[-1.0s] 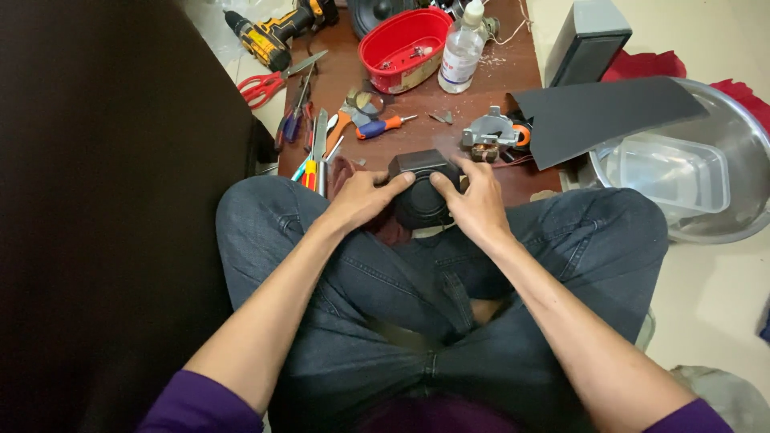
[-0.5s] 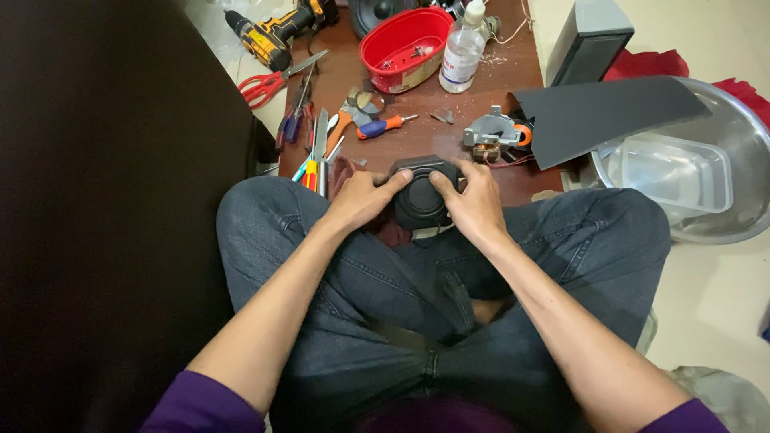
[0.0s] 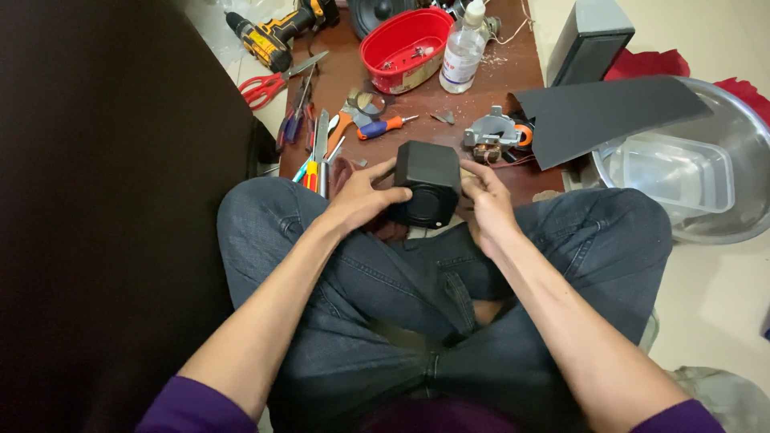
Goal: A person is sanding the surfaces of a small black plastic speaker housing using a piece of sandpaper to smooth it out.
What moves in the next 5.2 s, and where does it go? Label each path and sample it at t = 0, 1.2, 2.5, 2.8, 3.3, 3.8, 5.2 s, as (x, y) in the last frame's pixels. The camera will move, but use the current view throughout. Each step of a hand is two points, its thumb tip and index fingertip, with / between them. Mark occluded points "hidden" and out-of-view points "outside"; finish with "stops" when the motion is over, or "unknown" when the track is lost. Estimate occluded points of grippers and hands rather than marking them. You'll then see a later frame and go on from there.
small black speaker housing: (426, 184) (427, 183) (425, 189) (423, 186) (421, 191) (414, 199) (426, 194)
reddish-brown sanding cloth: (380, 221) (395, 200) (380, 204) (401, 222) (397, 225) (379, 210) (393, 213)
left hand: (416, 193)/(399, 160) (417, 200)/(395, 172) (391, 159)/(394, 163) (426, 205)/(401, 174) (417, 204)/(402, 181) (422, 196)/(395, 193) (398, 174)/(395, 173)
right hand: (463, 178)/(462, 161) (446, 169)/(432, 191) (461, 176)/(435, 181) (447, 166)/(468, 180) (442, 156)/(449, 167) (439, 185)/(437, 186) (396, 210)/(441, 176)

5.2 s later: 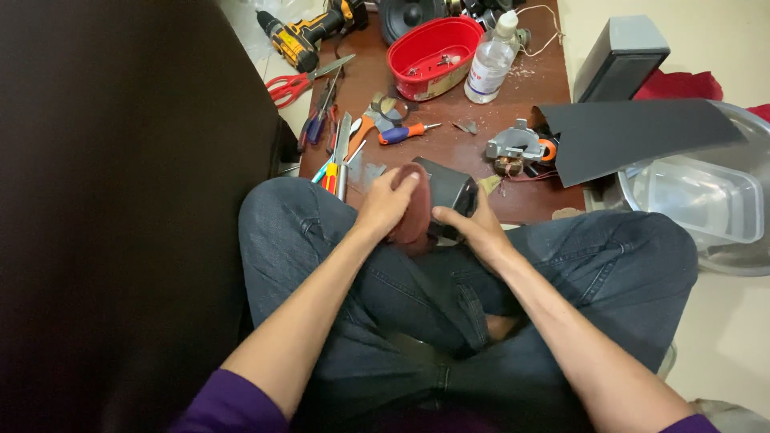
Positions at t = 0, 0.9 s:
left hand: (420, 174)/(416, 173) (439, 190)/(412, 185)
right hand: (416, 210)/(462, 179) (420, 234)/(472, 173)

